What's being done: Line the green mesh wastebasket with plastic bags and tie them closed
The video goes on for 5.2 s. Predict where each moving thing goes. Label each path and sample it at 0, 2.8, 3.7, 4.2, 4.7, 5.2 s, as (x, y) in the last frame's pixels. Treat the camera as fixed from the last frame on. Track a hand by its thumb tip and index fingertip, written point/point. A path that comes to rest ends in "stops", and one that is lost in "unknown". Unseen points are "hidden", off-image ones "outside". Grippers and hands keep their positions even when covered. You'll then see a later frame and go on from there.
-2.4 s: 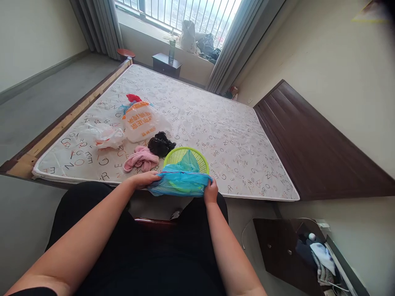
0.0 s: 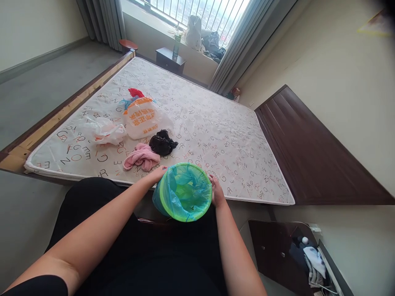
green mesh wastebasket: (185, 192) (185, 182) (185, 183) (187, 182) (186, 182) (183, 173)
blue drawstring plastic bag: (183, 191) (181, 184) (181, 185) (182, 184) (182, 184) (181, 175)
left hand: (173, 171)/(169, 171) (175, 170)/(166, 170) (175, 171)/(169, 172) (175, 170)/(168, 171) (174, 169)/(168, 171) (169, 162)/(163, 167)
right hand: (212, 177)/(208, 175) (184, 177)/(181, 175) unknown

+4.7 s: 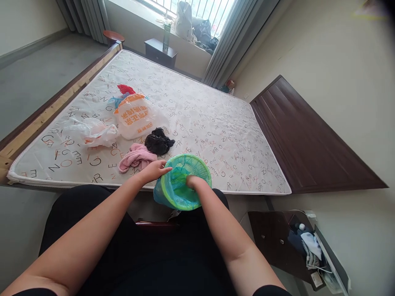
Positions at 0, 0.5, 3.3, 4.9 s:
green mesh wastebasket: (186, 182) (181, 173) (185, 171) (185, 171)
blue drawstring plastic bag: (182, 183) (181, 174) stops
crumpled black plastic bag: (159, 142) (159, 142) (164, 188) (162, 188)
left hand: (173, 168)/(166, 171) (167, 162)/(161, 167) (165, 189)/(170, 178) unknown
right hand: (180, 182)/(181, 179) (197, 174)/(192, 169) (150, 217)/(142, 205) (146, 183)/(156, 187)

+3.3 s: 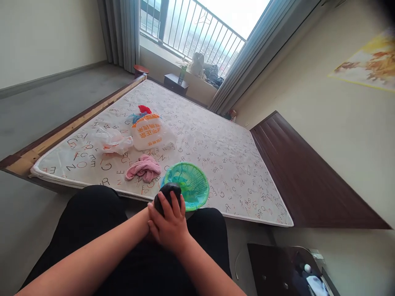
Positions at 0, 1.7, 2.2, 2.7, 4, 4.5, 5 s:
crumpled black plastic bag: (168, 197) (167, 197) (164, 186) (176, 185) (180, 190) stops
right hand: (152, 223)/(149, 208) (154, 189)/(162, 195) (165, 182)/(163, 182) (180, 186)/(181, 177) (185, 180)/(183, 181) unknown

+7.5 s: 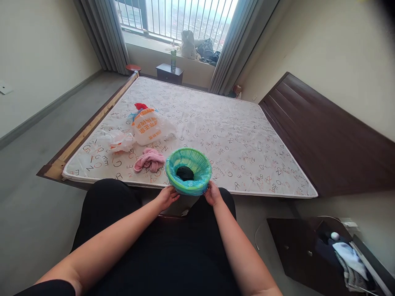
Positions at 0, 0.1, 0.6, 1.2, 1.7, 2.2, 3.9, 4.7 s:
green mesh wastebasket: (188, 171) (188, 171) (185, 170) (173, 178) (173, 180) (176, 178) (184, 176) (184, 146)
blue drawstring plastic bag: (188, 174) (187, 175) (184, 175) (173, 179) (171, 181) (176, 179) (183, 176) (179, 171)
left hand: (176, 186)/(176, 185) (176, 186)/(175, 184) (161, 171)/(162, 167) (153, 170)/(154, 165) (154, 168)/(155, 168) (160, 166)/(159, 166) (172, 159)/(168, 158) (165, 149)/(164, 149)
right hand: (206, 180)/(207, 180) (207, 179)/(206, 180) (205, 167)/(205, 163) (181, 193)/(188, 181) (200, 175)/(197, 174) (198, 168)/(199, 168) (203, 158)/(205, 160) (195, 155)/(197, 157)

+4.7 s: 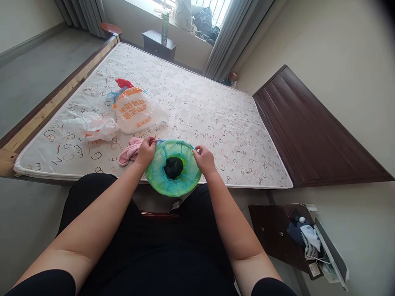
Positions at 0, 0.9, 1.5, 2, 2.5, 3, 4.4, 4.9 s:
blue drawstring plastic bag: (174, 168) (173, 162) (173, 158) (178, 154) (182, 151) (178, 145) (172, 147) (169, 141)
crumpled black plastic bag: (173, 167) (173, 156) (172, 154) (174, 151) (176, 147) hidden hidden hidden
left hand: (157, 141)/(156, 141) (160, 143)/(162, 142) (151, 136)/(153, 138) (153, 141)/(154, 145) (137, 136)/(133, 141) (189, 142)/(189, 146) (191, 107)/(187, 114) (170, 89)/(169, 98)
right hand: (193, 150)/(194, 152) (195, 150)/(189, 147) (198, 152)/(200, 147) (203, 161)/(204, 161) (218, 151)/(218, 157) (204, 151)/(200, 143) (171, 153)/(185, 131) (171, 152)/(177, 134)

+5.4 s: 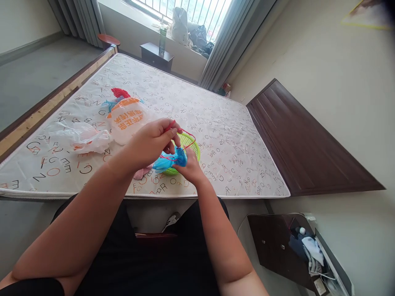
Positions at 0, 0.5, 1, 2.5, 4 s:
blue drawstring plastic bag: (171, 160) (173, 168) (170, 157) (183, 168) (178, 163)
left hand: (181, 130)/(180, 135) (191, 138)/(189, 149) (142, 96)/(151, 109) (199, 155)/(202, 154) (204, 167)/(198, 174)

